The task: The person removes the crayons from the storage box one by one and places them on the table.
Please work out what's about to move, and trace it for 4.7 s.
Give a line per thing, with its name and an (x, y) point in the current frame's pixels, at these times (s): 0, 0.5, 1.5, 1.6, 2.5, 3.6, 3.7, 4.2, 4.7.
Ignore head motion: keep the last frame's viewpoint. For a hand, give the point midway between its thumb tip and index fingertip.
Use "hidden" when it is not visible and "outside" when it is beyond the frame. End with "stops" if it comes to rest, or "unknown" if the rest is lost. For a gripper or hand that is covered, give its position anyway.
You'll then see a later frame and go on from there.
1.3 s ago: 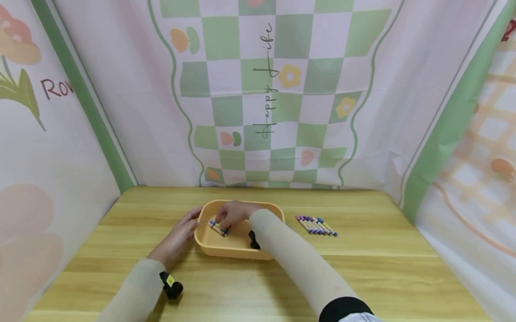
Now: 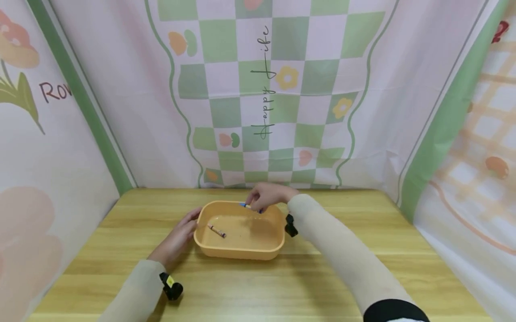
blue crayon: (251, 207) (297, 206) (331, 226) (331, 227) hidden (330, 226) stops
white crayon with dark bands: (217, 231) (217, 231) (217, 231) (217, 231) (217, 231) (217, 231) (217, 231) (217, 231) (225, 220)
right hand: (261, 208) (307, 206) (342, 226) (342, 226) (298, 199) (229, 226) (228, 228) (229, 231) (237, 221)

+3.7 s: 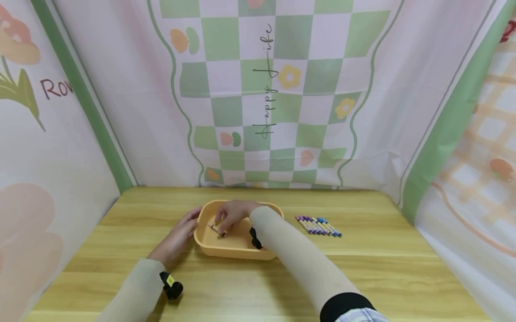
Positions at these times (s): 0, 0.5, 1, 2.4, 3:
white crayon with dark bands: (217, 231) (217, 230) (225, 219) (326, 216) (337, 226)
right hand: (229, 227) (229, 230) (237, 220) (338, 217) (348, 228)

